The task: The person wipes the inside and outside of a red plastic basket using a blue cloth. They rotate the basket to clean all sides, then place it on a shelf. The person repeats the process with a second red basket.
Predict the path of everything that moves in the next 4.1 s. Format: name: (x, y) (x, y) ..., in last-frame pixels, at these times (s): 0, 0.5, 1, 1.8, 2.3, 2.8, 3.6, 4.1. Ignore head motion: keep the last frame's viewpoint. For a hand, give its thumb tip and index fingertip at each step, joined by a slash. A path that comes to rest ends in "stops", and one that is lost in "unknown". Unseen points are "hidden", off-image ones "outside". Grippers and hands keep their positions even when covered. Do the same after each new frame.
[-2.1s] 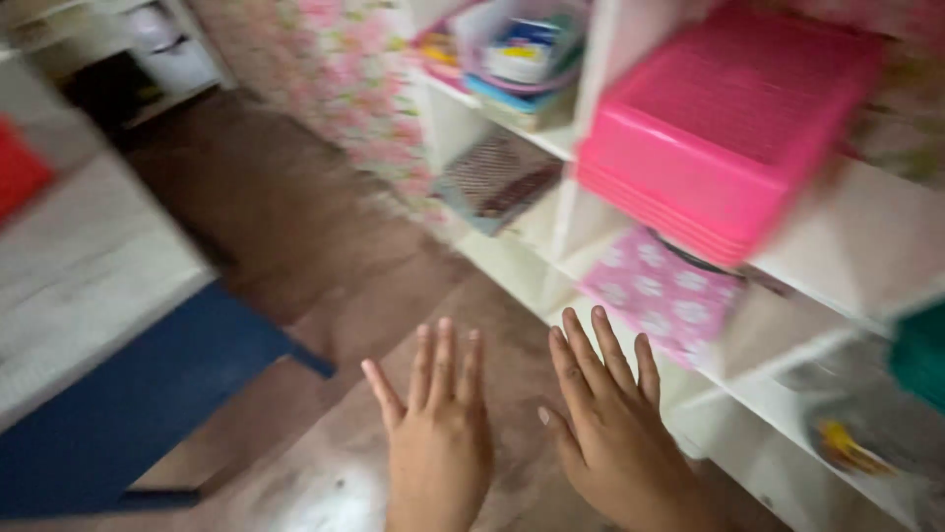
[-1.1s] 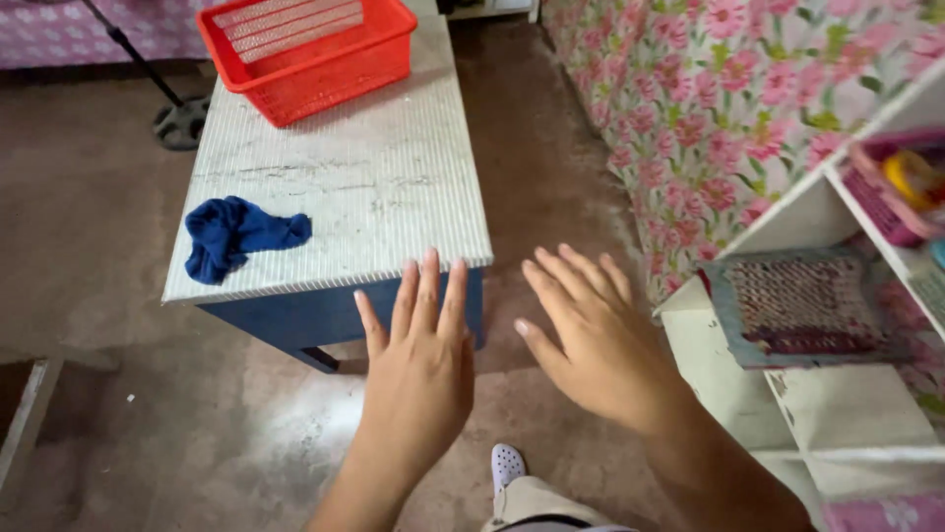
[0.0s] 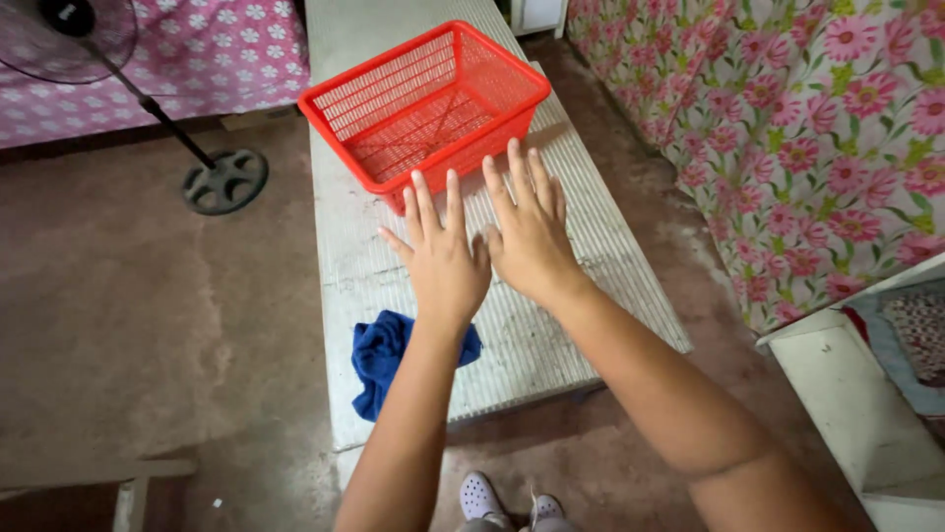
red plastic basket: (425, 115) (425, 115) (425, 115) (416, 96) (495, 173) (501, 191) (508, 194) (513, 189)
blue cloth: (391, 358) (391, 358) (467, 218) (518, 152) (511, 238) (602, 241) (500, 267) (565, 247)
left hand: (481, 245)/(452, 175) (452, 351)/(461, 272) (475, 212)/(475, 191) (461, 192)/(441, 167) (461, 277)/(464, 266) (486, 296)/(479, 278) (496, 289)/(492, 286) (453, 284)/(457, 278)
right hand: (492, 232)/(486, 161) (491, 227)/(491, 156) (507, 227)/(513, 161) (528, 162)/(530, 168) (483, 294)/(486, 257) (567, 289)/(562, 258) (514, 296)/(512, 256) (583, 275)/(576, 242)

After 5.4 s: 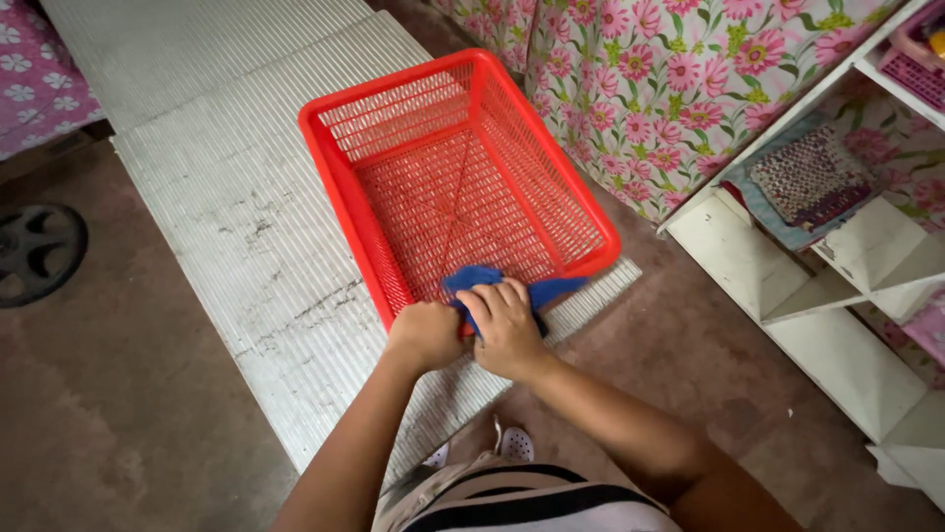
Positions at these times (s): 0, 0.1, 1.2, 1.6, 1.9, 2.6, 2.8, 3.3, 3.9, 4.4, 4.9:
red plastic basket: (455, 192) (452, 191) (454, 190) (477, 181) (448, 214) (426, 218) (425, 213) (424, 216) (431, 221) (466, 206) (471, 206)
blue cloth: (505, 291) (501, 291) (509, 305) (579, 271) (565, 309) (536, 306) (552, 274) (545, 297) (535, 298) (500, 318) (524, 298)
left hand: (470, 340)/(447, 336) (470, 339)/(447, 334) (473, 271)/(467, 258) (432, 275)/(441, 244) (453, 342)/(475, 312) (475, 339)/(487, 308) (456, 334)/(466, 307) (377, 366)/(375, 357) (395, 368)/(397, 349) (457, 355)/(453, 340) (434, 350)/(421, 331)
right hand: (480, 328)/(458, 294) (489, 327)/(461, 298) (454, 340)/(446, 330) (559, 303)/(548, 298) (561, 361)/(556, 356) (522, 333)/(503, 310) (564, 306)/(554, 290) (515, 326)/(505, 302) (541, 325)/(532, 296) (481, 346)/(467, 333) (524, 342)/(508, 324)

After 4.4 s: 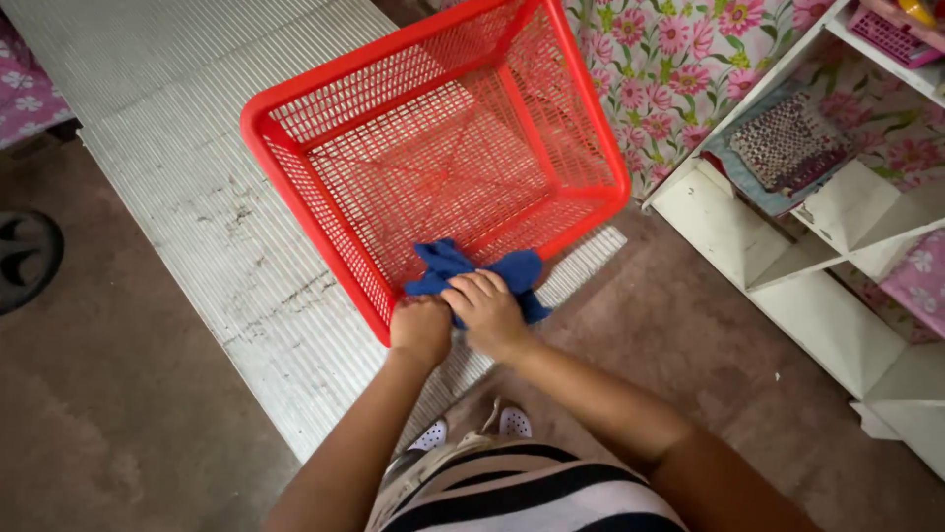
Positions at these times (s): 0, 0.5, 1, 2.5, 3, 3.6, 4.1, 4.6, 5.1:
red plastic basket: (439, 170) (442, 167) (453, 157) (393, 177) (392, 180) (401, 163) (398, 136) (405, 121) (403, 130)
blue cloth: (475, 276) (500, 258) (560, 209) (430, 311) (432, 311) (458, 270) (443, 261) (428, 223) (436, 221)
left hand: (438, 318)/(433, 305) (413, 312)/(400, 296) (503, 332)/(486, 291) (380, 351)/(377, 318) (357, 342)/(348, 325) (371, 332)/(377, 293) (392, 305)/(406, 274) (377, 287)/(393, 266) (394, 297)/(402, 271)
right hand: (458, 306)/(443, 293) (503, 302)/(485, 284) (538, 264)/(532, 260) (390, 346)/(379, 315) (425, 373)/(413, 342) (467, 270)/(467, 238) (447, 312)/(449, 278) (423, 257)/(428, 229) (431, 264)/(438, 231)

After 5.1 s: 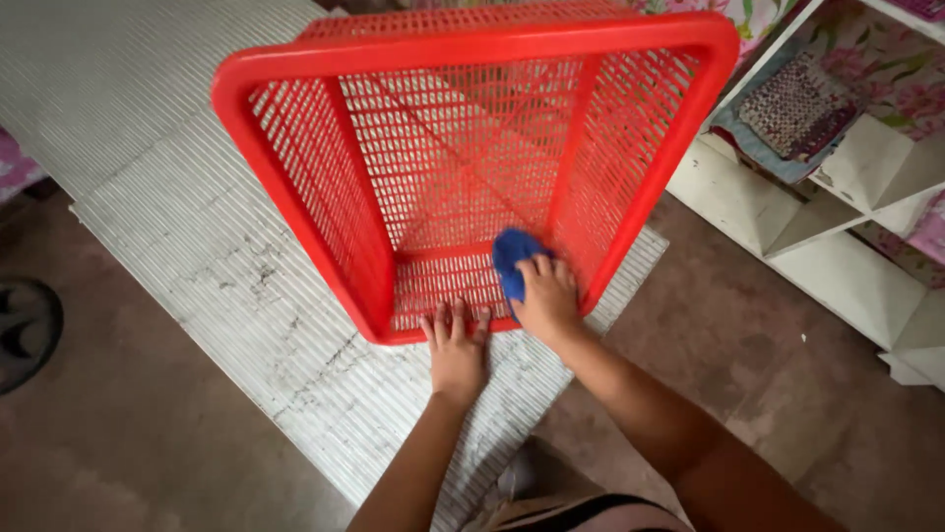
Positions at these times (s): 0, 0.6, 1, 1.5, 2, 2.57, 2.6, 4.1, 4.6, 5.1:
red plastic basket: (472, 170) (507, 192) (542, 188) (530, 187) (532, 188) (546, 185) (546, 184) (537, 184) (527, 202) (529, 201)
blue cloth: (517, 260) (529, 328) (525, 280) (512, 278) (501, 280) (459, 297) (454, 309) (455, 272) (517, 283) (540, 292)
left hand: (485, 346)/(488, 316) (475, 362)/(495, 348) (454, 364)/(469, 331) (444, 385)/(457, 341) (431, 388)/(445, 340) (421, 397)/(438, 349) (420, 396)/(439, 350) (439, 363)/(431, 362) (460, 362)/(448, 366) (460, 367)/(460, 377)
right hand: (516, 305)/(521, 271) (523, 362)/(522, 329) (512, 312)/(515, 284) (505, 309)/(508, 282) (492, 309)/(492, 281) (450, 321)/(452, 298) (447, 327)/(447, 304) (453, 303)/(453, 279) (512, 303)/(513, 280) (536, 314)/(539, 289)

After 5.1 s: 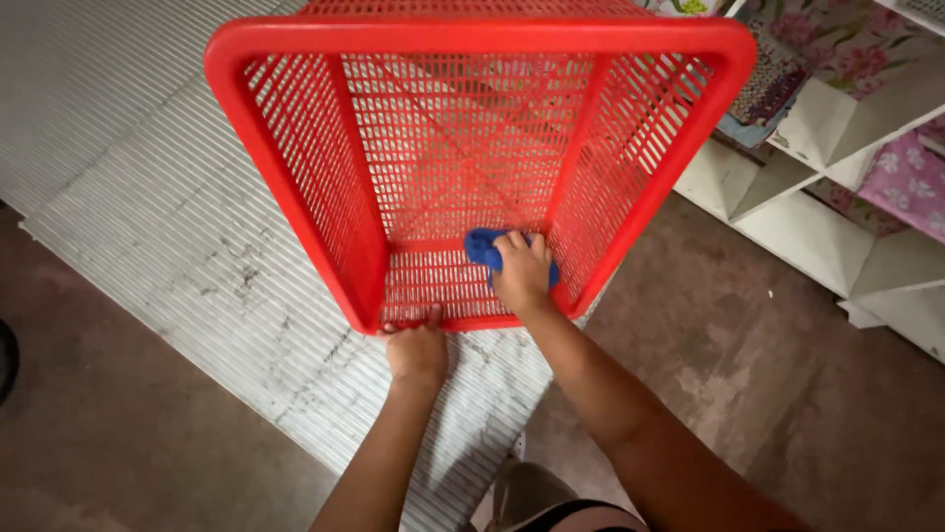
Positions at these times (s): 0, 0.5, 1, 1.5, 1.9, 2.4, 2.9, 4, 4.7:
red plastic basket: (472, 160) (482, 159) (450, 143) (345, 162) (416, 196) (414, 197) (416, 191) (447, 186) (444, 185)
blue cloth: (499, 253) (488, 253) (407, 265) (488, 241) (512, 237) (508, 253) (507, 267) (473, 272) (450, 272)
left hand: (426, 334)/(429, 345) (438, 336)/(437, 334) (322, 302)/(362, 241) (410, 318)/(420, 291) (494, 325)/(493, 293) (485, 317)/(467, 275) (474, 315)/(471, 282) (378, 302)/(383, 286) (375, 300)/(381, 286)
right hand: (498, 275)/(497, 251) (484, 273)/(481, 249) (387, 294)/(387, 275) (452, 257)/(456, 262) (495, 265)/(495, 236) (503, 288)/(494, 262) (500, 294)/(489, 272) (427, 288)/(431, 261) (404, 282)/(405, 261)

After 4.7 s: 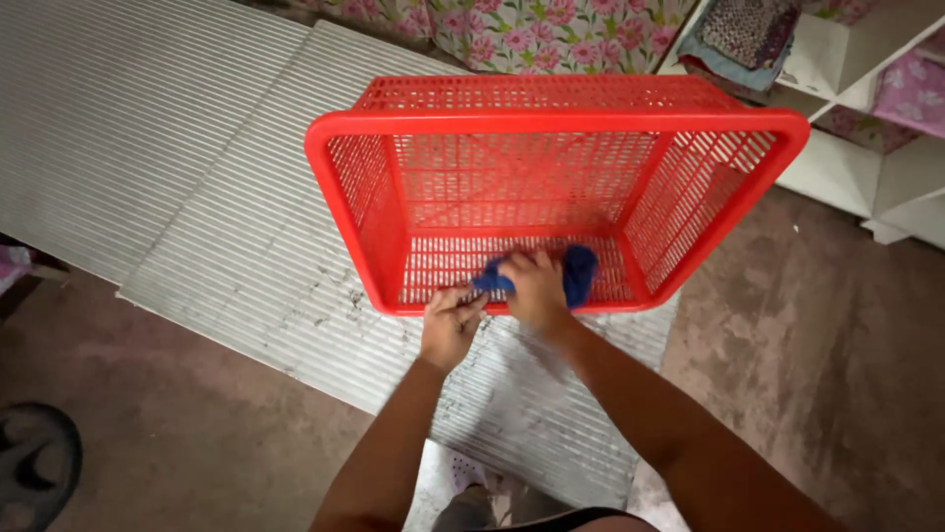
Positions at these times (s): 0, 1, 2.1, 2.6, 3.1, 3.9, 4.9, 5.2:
red plastic basket: (534, 192) (541, 191) (542, 190) (552, 192) (555, 189) (548, 180) (555, 171) (560, 174)
blue cloth: (549, 275) (503, 249) (468, 250) (471, 250) (492, 253) (620, 251) (579, 316) (587, 320)
left hand: (482, 313)/(487, 299) (432, 309)/(429, 317) (431, 357)/(427, 311) (422, 342)/(431, 317) (408, 277)/(408, 255) (541, 333)/(557, 308) (513, 325)/(520, 312) (486, 304)/(491, 294)
right hand: (504, 292)/(502, 271) (458, 264)/(453, 250) (411, 254)/(412, 237) (417, 257)/(417, 236) (431, 264)/(429, 242) (572, 273)/(571, 266) (532, 323)/(542, 294) (539, 321)/(541, 296)

